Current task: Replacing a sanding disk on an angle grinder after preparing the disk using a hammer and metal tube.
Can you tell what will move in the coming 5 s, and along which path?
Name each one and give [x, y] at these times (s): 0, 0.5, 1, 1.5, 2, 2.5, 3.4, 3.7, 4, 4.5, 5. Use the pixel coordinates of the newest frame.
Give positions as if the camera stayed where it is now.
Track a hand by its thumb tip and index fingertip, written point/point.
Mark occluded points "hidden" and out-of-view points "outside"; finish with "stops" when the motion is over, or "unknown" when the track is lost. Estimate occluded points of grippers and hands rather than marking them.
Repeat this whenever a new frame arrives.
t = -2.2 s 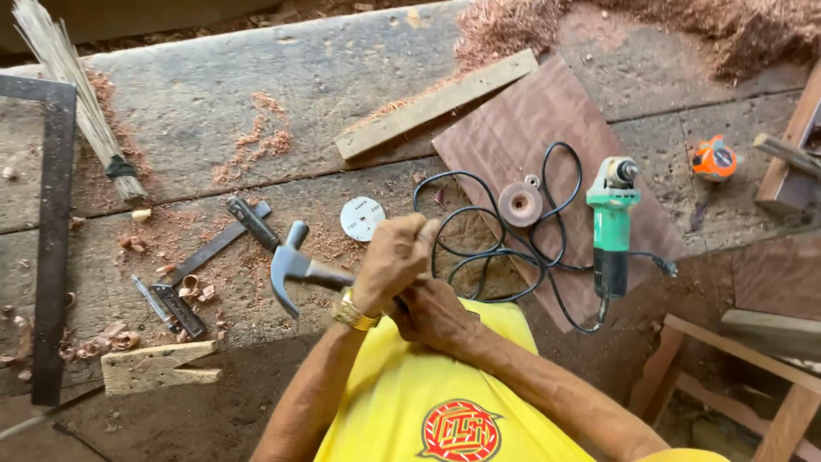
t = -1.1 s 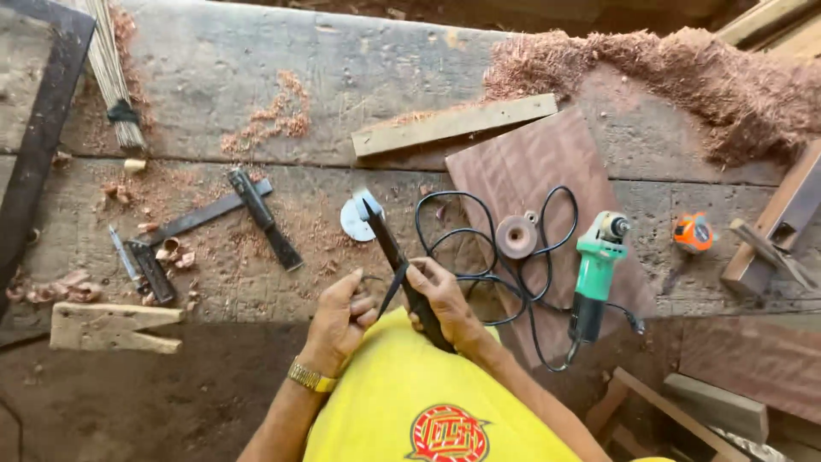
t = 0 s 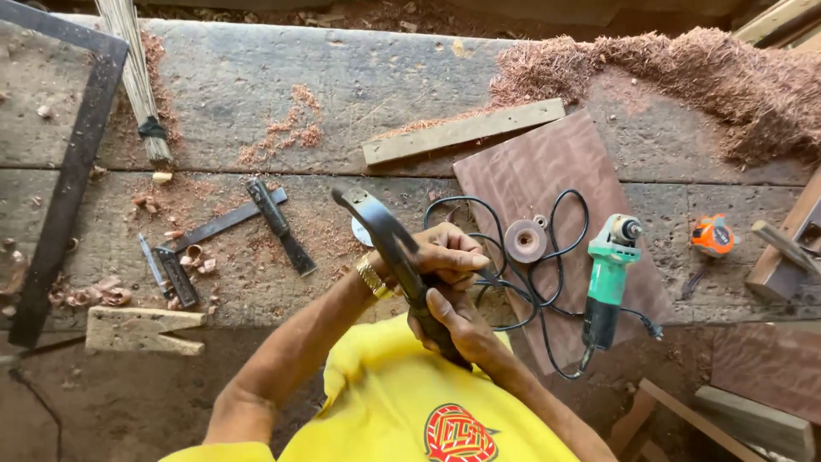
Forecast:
claw hammer: [408, 277] [407, 247] [408, 259] [419, 250] [426, 252] [425, 250] [430, 270] [434, 269] [434, 273] [409, 277] [407, 289]
black rubber strip: [423, 298] [445, 274] [426, 286] [444, 277] [444, 272] [428, 266] [428, 270] [437, 288] [437, 294] [413, 288] [414, 296]
left hand: [480, 259]/[455, 273] [438, 306]/[435, 263] [415, 312]/[417, 293] [455, 302]/[451, 304] [447, 260]/[445, 276] [400, 268]/[397, 282] [397, 241]/[394, 260] [420, 264]/[426, 258] [429, 277]/[431, 270] [391, 299]/[396, 307] [411, 286]/[395, 306]
right hand: [433, 285]/[412, 317] [428, 286]/[433, 260] [430, 286]/[439, 255] [429, 282]/[436, 273] [435, 281]/[445, 259] [433, 263]/[436, 267] [440, 263]/[428, 287] [447, 268]/[421, 279] [443, 278]/[422, 281] [409, 289]/[413, 291] [417, 310]/[428, 301]

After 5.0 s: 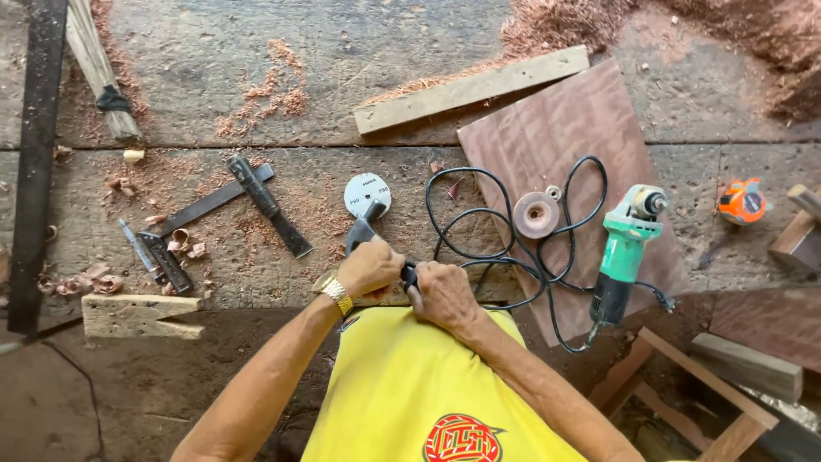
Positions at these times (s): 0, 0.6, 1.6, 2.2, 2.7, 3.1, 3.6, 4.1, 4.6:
claw hammer: [400, 267] [405, 268] [407, 272] [406, 286] [413, 276] [420, 272] [421, 263] [426, 266] [426, 273]
black rubber strip: [408, 273] [414, 281] [416, 285] [416, 300] [415, 294] [423, 301] [430, 266] [431, 269] [428, 300]
left hand: [405, 263]/[388, 283] [416, 255]/[411, 270] [396, 276]/[398, 296] [399, 294]/[400, 312] [403, 270]/[408, 284] [417, 261]/[416, 273] [419, 272]/[418, 273] [417, 277]/[415, 264] [415, 273]/[430, 255]
right hand: [411, 289]/[423, 279] [412, 288]/[426, 278] [410, 291]/[417, 279] [411, 296]/[417, 290] [417, 267]/[418, 271] [421, 273]/[424, 275] [432, 259]/[429, 263] [429, 261]/[430, 260] [428, 267]/[431, 266]

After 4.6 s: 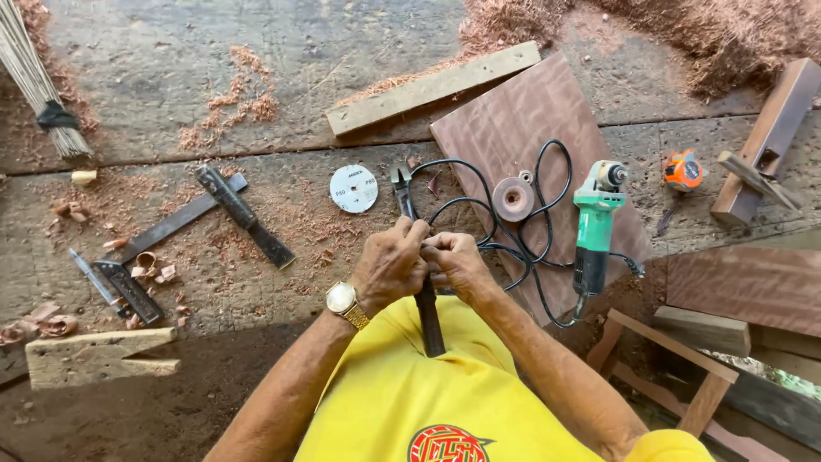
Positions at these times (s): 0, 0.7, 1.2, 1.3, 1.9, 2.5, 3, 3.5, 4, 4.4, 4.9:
claw hammer: [418, 254] [420, 258] [412, 256] [415, 257] [418, 255] [418, 252] [421, 251] [419, 247] [421, 239] [425, 276] [425, 276]
black rubber strip: [423, 280] [426, 273] [418, 267] [421, 268] [430, 269] [437, 273] [439, 271] [439, 269] [434, 258] hidden hidden
round sanding disk: [353, 189] [353, 189] [353, 189] [353, 189] [353, 189] [353, 189] [353, 189] [353, 189] [355, 181] [391, 207] [401, 263]
left hand: [409, 254]/[422, 234] [417, 250]/[421, 244] [398, 250]/[407, 242] [400, 250]/[408, 242] [410, 278]/[411, 261] [409, 276]/[411, 267] [405, 278]/[407, 270] [422, 279]/[418, 274] [363, 190]/[326, 193] [385, 212]/[372, 203] [378, 256]/[380, 244]
right hand: [419, 249]/[420, 249] [422, 250]/[427, 254] [419, 246]/[419, 240] [424, 245]/[421, 234] [420, 283]/[427, 254] [428, 289]/[427, 260] [431, 281]/[429, 255] [429, 278]/[426, 250] [432, 271]/[437, 245] [433, 259]/[444, 221] [412, 265]/[414, 249]

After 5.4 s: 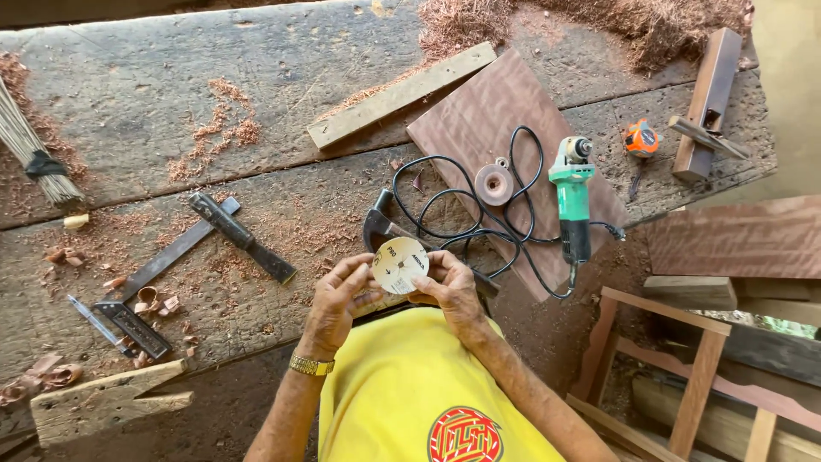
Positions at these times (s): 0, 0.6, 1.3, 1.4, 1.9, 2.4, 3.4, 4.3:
round sanding disk: [400, 266] [403, 315] [512, 307] [525, 313] [520, 310] [539, 274] [526, 231] [553, 278]
green angle grinder: [573, 200] [573, 200] [519, 213] [528, 213] [525, 224] [520, 215] [533, 211] [627, 238]
left hand: [362, 267]/[369, 255] [375, 312]/[391, 294] [506, 318]/[495, 303] [514, 319]/[499, 305] [505, 310]/[508, 297] [518, 278]/[515, 259] [539, 237]/[519, 239] [542, 256]/[535, 253]
right hand: [412, 275]/[420, 260] [428, 323]/[420, 320] [524, 231]/[541, 209] [528, 214]/[542, 198] [521, 224]/[523, 219] [516, 227]/[516, 226] [532, 203]/[516, 216] [621, 186]/[585, 199]

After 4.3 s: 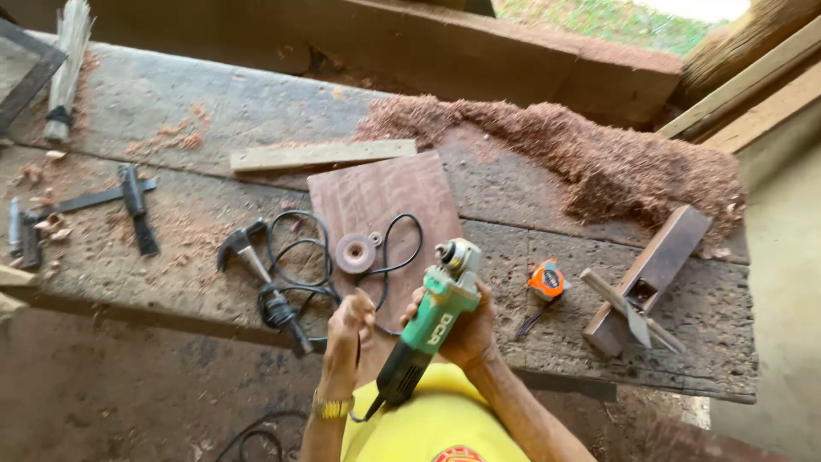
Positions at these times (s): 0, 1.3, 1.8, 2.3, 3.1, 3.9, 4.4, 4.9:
round sanding disk: [359, 336] [385, 340] [384, 298] [373, 274] [375, 248] [393, 322] [415, 360] [398, 313]
green angle grinder: [431, 323] [414, 324] [410, 309] stops
round backing pad: [354, 253] [354, 253] [354, 253] [354, 253] hidden [395, 328] [419, 366] hidden
left hand: [365, 312]/[376, 315] [415, 344]/[387, 323] [374, 263]/[370, 270] [367, 280]/[356, 274] [370, 256]/[357, 252] [388, 340]/[377, 350] [406, 385]/[405, 388] [383, 324]/[367, 303]
right hand: [475, 282]/[428, 277] [432, 308]/[460, 266] [378, 300]/[378, 290] [385, 279]/[392, 258] [379, 254]/[388, 240] [412, 313]/[412, 300] [428, 354]/[438, 341] [414, 337]/[426, 330]

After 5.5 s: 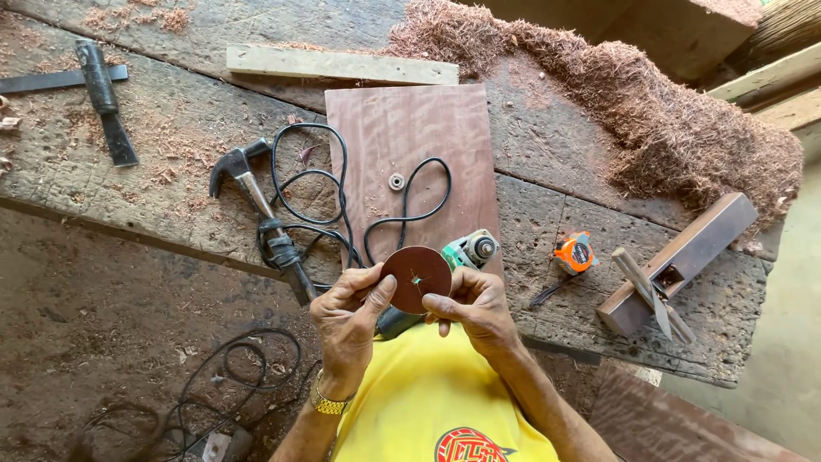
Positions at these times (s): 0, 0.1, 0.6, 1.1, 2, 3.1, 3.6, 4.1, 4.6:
round sanding disk: [416, 280] [416, 279] [400, 275] [380, 263] [393, 182] stops
small metal flange nut: [396, 182] [396, 182] [396, 182] [396, 182] [418, 180] [399, 178] stops
left hand: [391, 286]/[385, 266] [392, 286]/[385, 266] [393, 277]/[381, 262] [373, 261]/[359, 254] [384, 187]/[377, 184] [386, 185]/[387, 179] stops
right hand: [430, 303]/[446, 299] [431, 302]/[447, 299] [407, 283]/[424, 277] [404, 242]/[414, 234] [427, 181]/[428, 166] [403, 188]/[398, 169] [399, 188]/[396, 172] [397, 188]/[397, 172] [418, 163]/[424, 157]

